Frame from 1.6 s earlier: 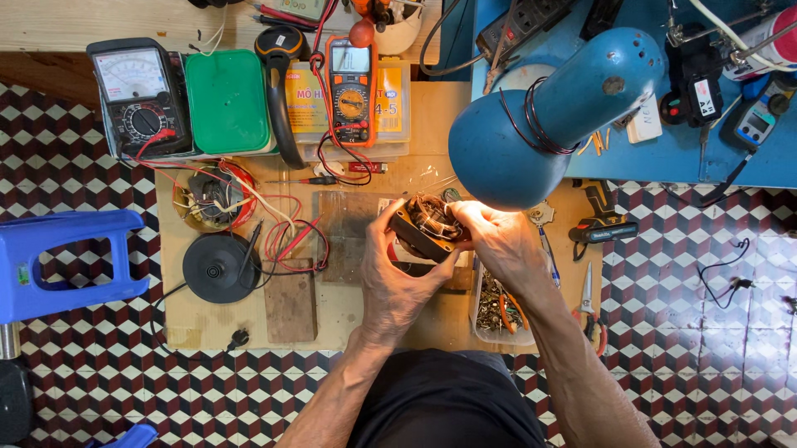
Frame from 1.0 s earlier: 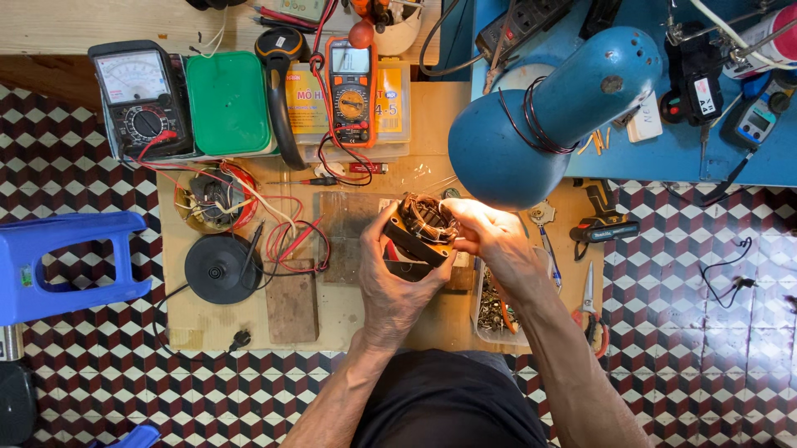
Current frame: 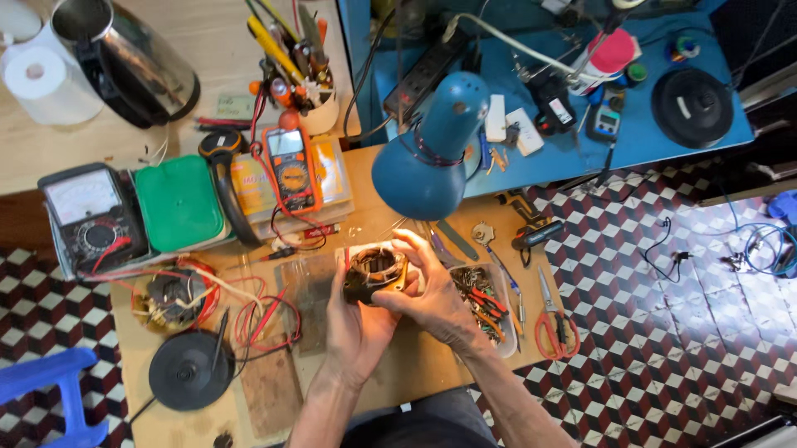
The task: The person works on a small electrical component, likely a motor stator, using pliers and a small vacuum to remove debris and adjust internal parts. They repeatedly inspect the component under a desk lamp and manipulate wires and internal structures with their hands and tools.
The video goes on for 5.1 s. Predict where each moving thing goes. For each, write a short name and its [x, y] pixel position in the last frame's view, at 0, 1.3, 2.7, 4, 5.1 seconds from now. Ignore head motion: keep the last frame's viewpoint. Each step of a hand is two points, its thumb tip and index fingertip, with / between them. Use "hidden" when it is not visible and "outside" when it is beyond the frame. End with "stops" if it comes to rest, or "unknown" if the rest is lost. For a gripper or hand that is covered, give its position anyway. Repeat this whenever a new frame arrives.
motor stator with copper windings: [375, 273] [356, 270] [364, 259] [368, 261] [364, 268]
left hand: [341, 268]/[376, 252] [331, 253]/[362, 245] [330, 247]/[356, 243] [335, 251]/[352, 247] [336, 250]/[363, 242]
right hand: [378, 302]/[395, 231] [449, 266]/[447, 264] [371, 231]/[370, 230] [371, 238]/[371, 236] [382, 231]/[378, 234]

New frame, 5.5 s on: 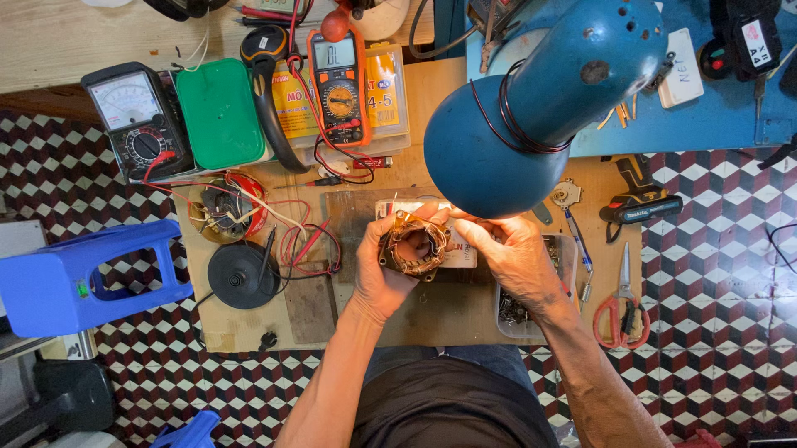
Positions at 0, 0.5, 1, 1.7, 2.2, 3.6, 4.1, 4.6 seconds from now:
motor stator with copper windings: [415, 245] [413, 248] [416, 250] [417, 248] [427, 243] [432, 238] stops
short piece of white binding string: hidden hidden hidden hidden [464, 240] [453, 236] [479, 258] hidden
right hand: [462, 227]/[455, 210] [448, 240]/[435, 231] [447, 238]/[442, 237] [458, 246]/[458, 238] [479, 232]/[471, 233] [469, 252]/[466, 248] [514, 267]/[503, 251] [577, 253]/[590, 234]

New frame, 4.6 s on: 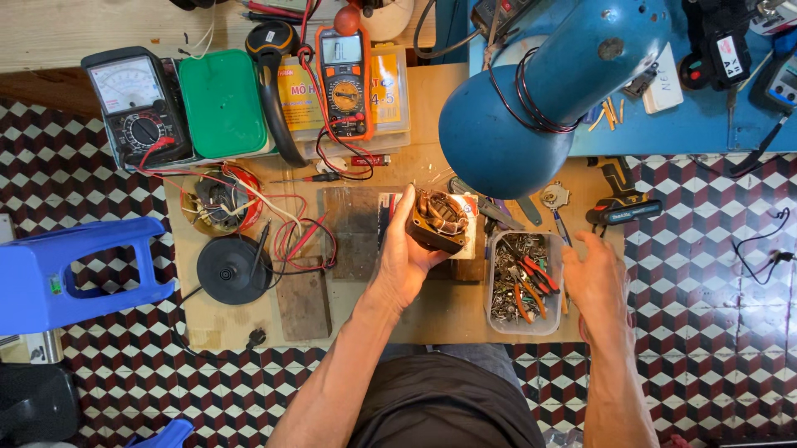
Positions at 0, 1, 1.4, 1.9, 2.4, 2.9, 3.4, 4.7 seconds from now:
left hand: [406, 189]/[432, 189] [410, 193]/[439, 195] [414, 194]/[441, 196] [413, 195]/[440, 196] [416, 197]/[437, 194] stops
right hand: [568, 242]/[580, 224] [452, 207]/[454, 205] [460, 202]/[459, 204] [462, 204]/[461, 204] [464, 210]/[457, 205] [464, 216]/[457, 205] [470, 206]/[464, 202] [456, 207]/[457, 200]

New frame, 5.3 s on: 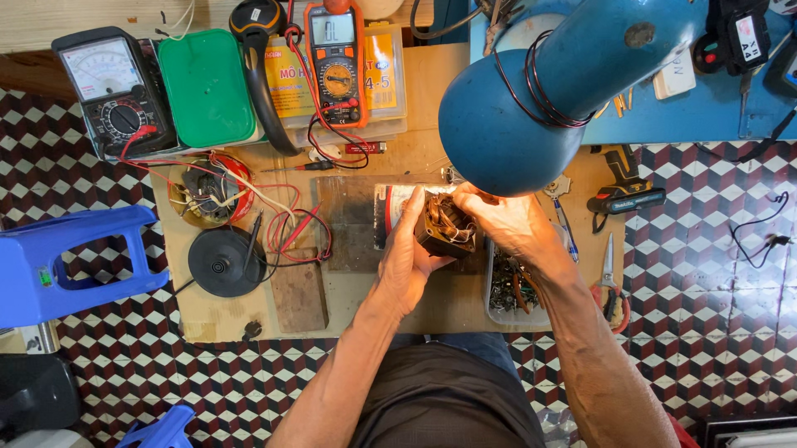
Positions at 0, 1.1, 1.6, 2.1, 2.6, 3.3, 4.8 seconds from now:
motor stator with copper windings: [447, 224] [436, 216] [430, 210] [435, 214] [440, 189] [436, 326] hidden
left hand: [416, 194]/[441, 189] [402, 183]/[442, 189] [401, 178]/[444, 188] [403, 183]/[442, 192] [413, 155]/[449, 162] [406, 313]/[444, 293] [639, 180]/[659, 154]
right hand: [461, 199]/[461, 200] [459, 190]/[460, 187] [458, 186]/[458, 183] [465, 192]/[463, 188] [683, 223]/[708, 175] outside unknown

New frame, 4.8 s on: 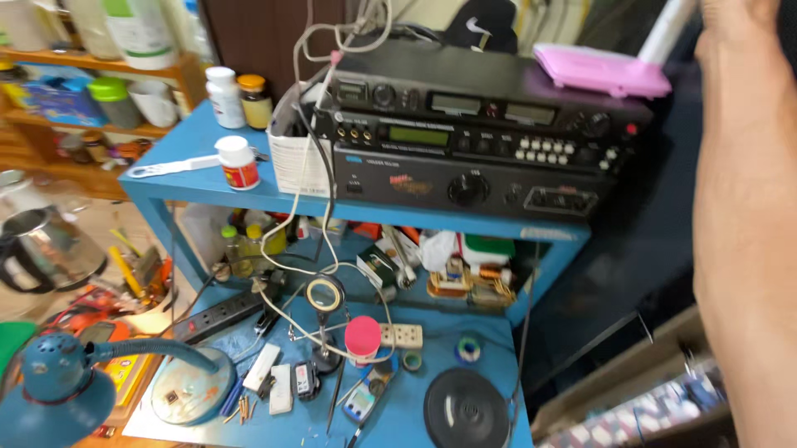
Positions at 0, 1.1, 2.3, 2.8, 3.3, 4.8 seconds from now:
gooseneck magnifier with pink and white base: [610, 62] outside outside outside outside outside
left hand: [272, 420]/[304, 409] outside outside outside outside [3, 435]/[41, 440]
right hand: outside/[733, 4] [194, 376]/[198, 374] outside outside outside outside/[34, 413]

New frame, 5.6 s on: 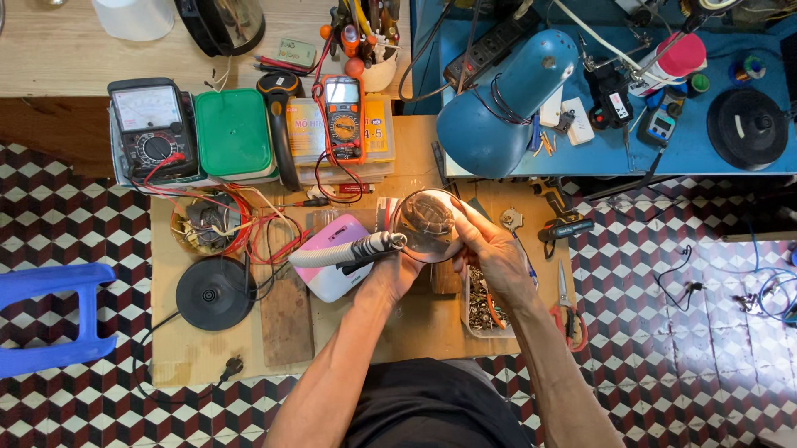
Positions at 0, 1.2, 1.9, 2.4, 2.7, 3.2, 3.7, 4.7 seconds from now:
motor stator with copper windings: [426, 228] [433, 229] [435, 233] [433, 236] [439, 231] [433, 226] [446, 216] [435, 229]
left hand: [402, 219]/[422, 218] [417, 230]/[429, 221] [405, 224]/[423, 225] [403, 228]/[422, 228] [393, 227]/[421, 216] [393, 287]/[401, 285] [409, 278]/[409, 271] [370, 252]/[380, 247]
right hand: [460, 220]/[450, 202] [442, 233]/[451, 198] [440, 228]/[450, 195] [436, 243]/[448, 198] [440, 238]/[453, 193] [427, 242]/[451, 195] [460, 250]/[502, 201] [452, 234]/[448, 220]

